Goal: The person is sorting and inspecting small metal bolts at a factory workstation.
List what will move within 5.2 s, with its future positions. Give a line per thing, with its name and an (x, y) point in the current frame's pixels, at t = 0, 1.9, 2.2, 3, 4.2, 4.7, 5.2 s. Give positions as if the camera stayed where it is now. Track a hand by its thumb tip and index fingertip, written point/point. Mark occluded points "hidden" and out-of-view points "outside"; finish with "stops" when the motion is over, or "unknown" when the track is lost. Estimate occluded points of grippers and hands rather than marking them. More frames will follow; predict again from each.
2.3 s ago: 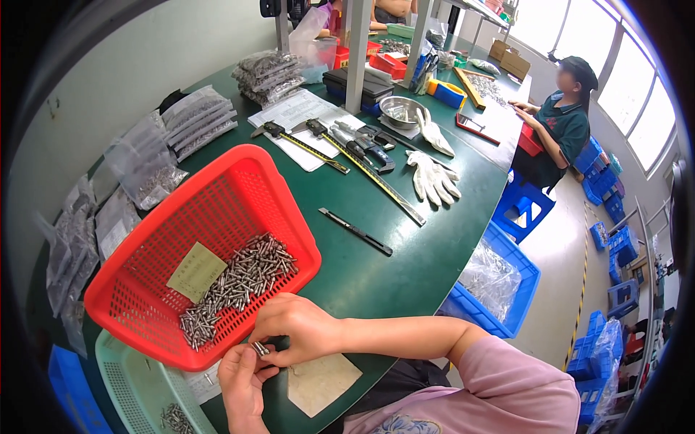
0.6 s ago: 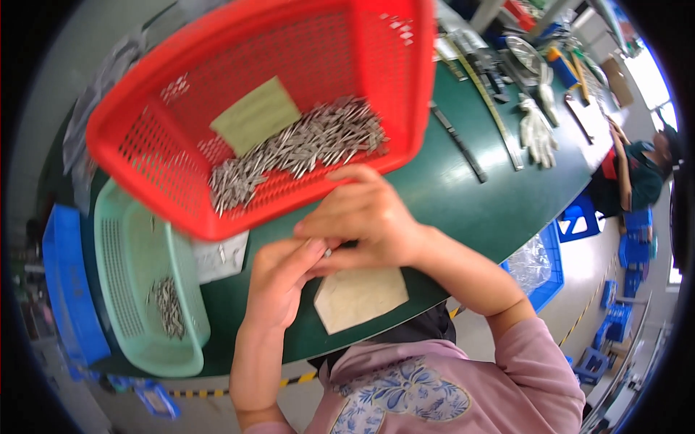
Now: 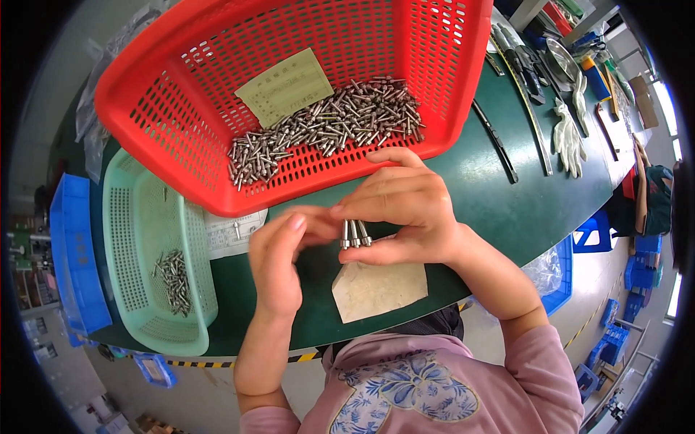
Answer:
small bunch of silver bolts: (354, 234) (361, 269) (360, 261) (354, 245) (350, 249) stops
right hand: (345, 258)/(339, 216) (351, 292)/(333, 253) (353, 284)/(334, 246) (355, 248)/(338, 226) (350, 251)/(332, 223) stops

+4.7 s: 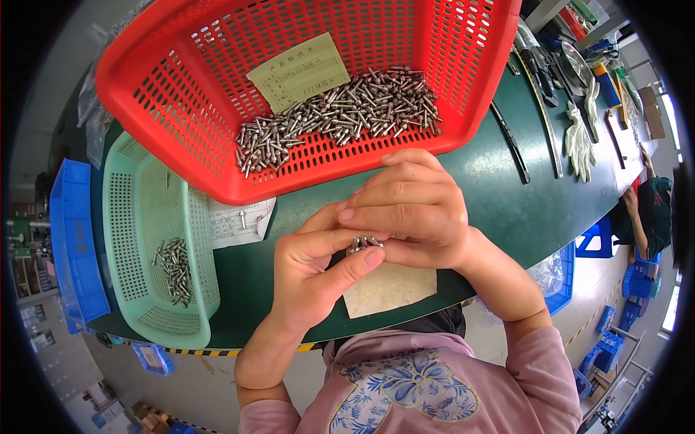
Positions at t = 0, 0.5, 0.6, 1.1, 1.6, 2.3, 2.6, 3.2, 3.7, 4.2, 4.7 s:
small bunch of silver bolts: (364, 244) (363, 243) (363, 243) (384, 265) (387, 259) (163, 277) hidden hidden hidden hidden hidden
right hand: (359, 246)/(345, 216) (359, 246)/(345, 215) (359, 245)/(345, 215) (364, 227)/(356, 167) (365, 222)/(357, 167) (378, 159)/(369, 133) (380, 131)/(390, 139) (386, 147)/(381, 138) (358, 172)/(354, 165) (345, 165)/(344, 157) (346, 175)/(344, 166)

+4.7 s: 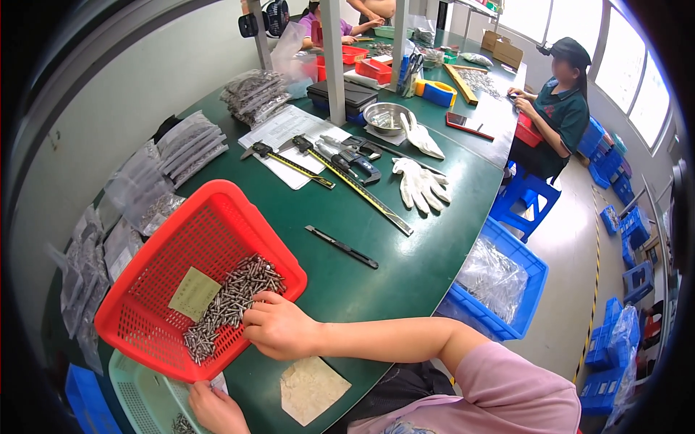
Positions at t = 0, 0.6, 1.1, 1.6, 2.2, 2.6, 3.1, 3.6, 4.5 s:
small bunch of silver bolts: hidden hidden (254, 371) (256, 374) (251, 364) (244, 359) (241, 358) (243, 353) (246, 355)
left hand: (213, 394)/(205, 388) (239, 361)/(232, 356) (244, 370)/(233, 358) (246, 371)/(236, 357) (235, 363)/(231, 356) (214, 345)/(206, 342) (206, 345)/(203, 346) (225, 345)/(228, 346) (242, 364)/(226, 347)
right hand: (257, 340)/(251, 336) (253, 373)/(232, 359) (261, 378)/(241, 365) (264, 382)/(238, 363) (258, 375)/(244, 358) (252, 369)/(239, 350) (249, 369)/(237, 350) (252, 363)/(238, 345) (254, 365)/(246, 348)

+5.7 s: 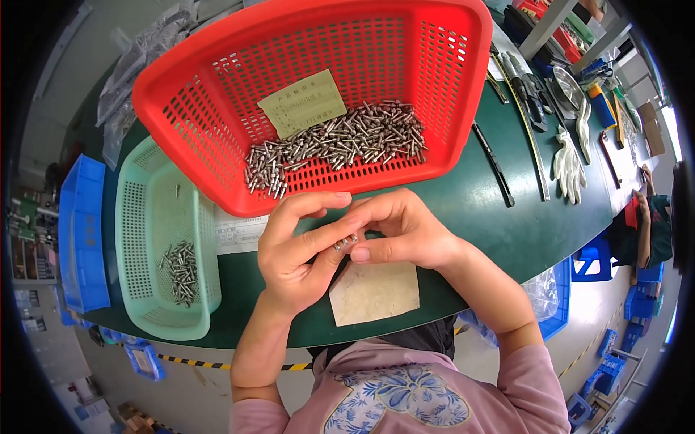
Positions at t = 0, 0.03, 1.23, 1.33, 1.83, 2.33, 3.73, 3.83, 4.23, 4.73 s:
small bunch of silver bolts: (345, 242) (346, 241) (346, 231) (356, 236) (361, 243) (365, 245) (354, 263) (354, 262) (356, 260) (344, 246)
left hand: (351, 238)/(358, 219) (351, 238)/(359, 218) (350, 239)/(362, 228) (356, 245)/(369, 238) (313, 219)/(358, 225) (303, 222)/(346, 219) (357, 265)/(365, 238) (355, 263)/(364, 236) (357, 260)/(362, 239) (357, 254)/(360, 233)
right hand: (353, 256)/(339, 237) (353, 255)/(339, 238) (354, 239)/(337, 192) (355, 249)/(329, 212) (347, 254)/(335, 222) (349, 251)/(338, 222) (341, 293)/(334, 262) (341, 290)/(334, 260) (341, 287)/(337, 258) (340, 283)/(337, 257)

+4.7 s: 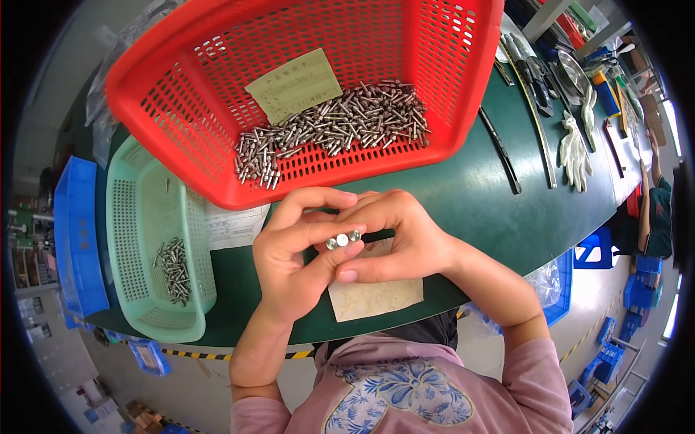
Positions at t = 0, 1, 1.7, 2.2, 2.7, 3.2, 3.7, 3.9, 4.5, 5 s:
small bunch of silver bolts: (343, 240) (346, 226) (353, 225) (173, 246) hidden hidden hidden hidden hidden hidden
small bunch of silver bolts: hidden hidden hidden hidden hidden hidden hidden hidden (385, 121) (398, 102)
left hand: (357, 248)/(360, 226) (356, 237)/(361, 219) (363, 239)/(368, 219) (183, 236)/(176, 216) (160, 248)/(155, 241) (291, 159)/(282, 134) (376, 139)/(373, 120) (378, 140)/(375, 124) (378, 123)/(373, 122) (390, 103)/(385, 100)
right hand: (340, 279)/(335, 251) (344, 270)/(342, 252) (349, 270)/(347, 249) (341, 262)/(332, 234) (287, 260)/(282, 238) (319, 257)/(322, 240) (326, 263)/(345, 259) (335, 265)/(346, 260) stops

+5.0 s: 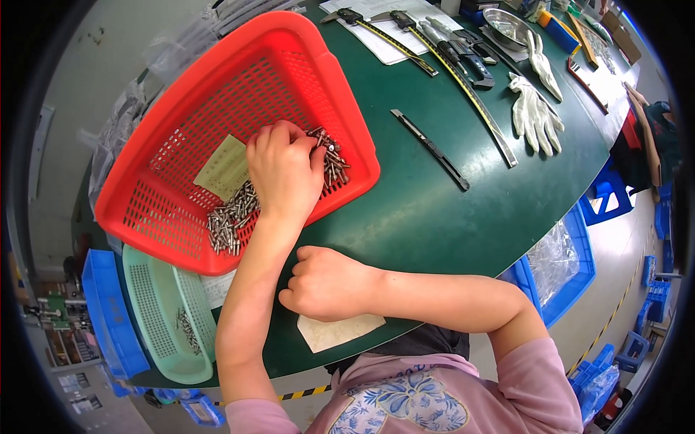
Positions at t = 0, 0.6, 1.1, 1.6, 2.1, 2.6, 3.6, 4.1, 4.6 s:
small bunch of silver bolts: (324, 144) (246, 187) (253, 250) (295, 248) (310, 252) (278, 246) (302, 268) (309, 277) (309, 279)
left hand: (316, 148)/(311, 148) (238, 196)/(235, 192) (246, 250)/(243, 247) (298, 253)/(294, 245) (305, 258)/(296, 252) (276, 249)/(282, 245) (297, 269)/(299, 269) (292, 273)/(304, 274) (285, 284)/(275, 272)
right hand: (306, 302)/(313, 296) (306, 293)/(310, 289) (322, 187)/(327, 185) (322, 192)/(331, 188) (318, 249)/(321, 243) (311, 183)/(313, 177) (306, 283)/(280, 254) (307, 281)/(284, 261) (308, 297)/(294, 272)

